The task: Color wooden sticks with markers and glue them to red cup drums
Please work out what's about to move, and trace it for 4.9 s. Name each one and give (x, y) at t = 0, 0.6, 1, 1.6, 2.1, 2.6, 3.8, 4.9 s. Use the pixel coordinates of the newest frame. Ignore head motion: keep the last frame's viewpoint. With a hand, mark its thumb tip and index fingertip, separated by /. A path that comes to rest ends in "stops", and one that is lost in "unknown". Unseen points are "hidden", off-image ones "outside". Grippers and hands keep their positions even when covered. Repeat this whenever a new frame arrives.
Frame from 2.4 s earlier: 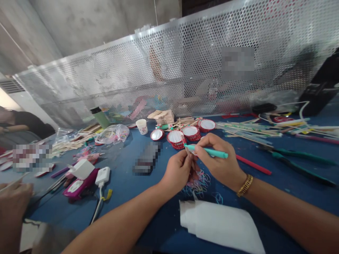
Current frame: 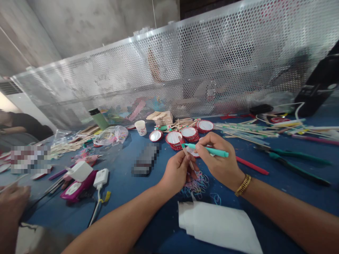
wooden stick with red tip: (186, 152) (186, 152) (185, 152) (185, 152) (185, 152) (185, 152) (186, 151) (189, 145)
left hand: (194, 153)/(194, 160) (194, 153)/(194, 161) (195, 152)/(194, 161) (195, 152)/(194, 161) (193, 151)/(193, 160) (195, 151)/(194, 160) (194, 152)/(194, 160) (196, 144)/(199, 152)
right hand: (199, 145)/(202, 152) (198, 146)/(200, 152) (197, 147)/(200, 153) (196, 147)/(199, 153) (197, 146)/(200, 152) (196, 147)/(199, 153) (198, 145)/(202, 152) (202, 140)/(205, 144)

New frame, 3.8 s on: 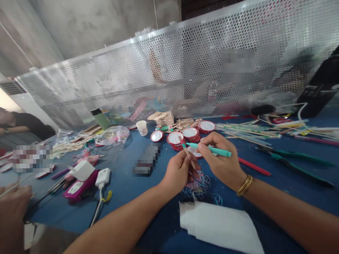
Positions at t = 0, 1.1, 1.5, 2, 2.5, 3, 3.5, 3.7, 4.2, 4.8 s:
teal marker: (210, 150) (213, 146) (215, 146) (211, 149) (210, 148) (212, 147) (210, 149) (208, 150) (203, 152) (203, 152)
wooden stick with red tip: (187, 151) (190, 145) (186, 146) (174, 144) (183, 147) (174, 144) (184, 148) stops
left hand: (195, 152)/(196, 160) (197, 144)/(201, 152) (192, 145)/(196, 154) (178, 140)/(183, 148) (190, 146)/(193, 153) (178, 140)/(180, 147) (191, 147)/(191, 155) (194, 150)/(192, 156) stops
right hand: (200, 145)/(203, 152) (203, 140)/(206, 144) (204, 140)/(206, 144) (201, 144)/(204, 147) (200, 144)/(204, 145) (201, 142)/(204, 145) (201, 144)/(203, 147) (199, 146)/(201, 149) (196, 149)/(198, 153) (196, 148)/(198, 152)

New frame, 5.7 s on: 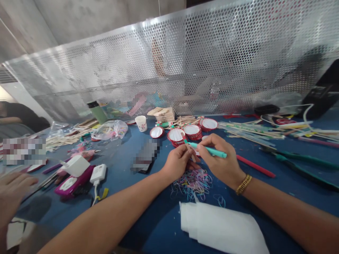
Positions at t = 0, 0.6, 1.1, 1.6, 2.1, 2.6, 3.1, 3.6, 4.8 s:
right hand: (200, 146)/(202, 150) (201, 145)/(203, 148) (198, 147)/(201, 152) (200, 146)/(202, 150) (200, 144)/(200, 144) (195, 152)/(190, 148) (195, 152)/(193, 144) (197, 148)/(200, 148) (197, 150)/(197, 149)

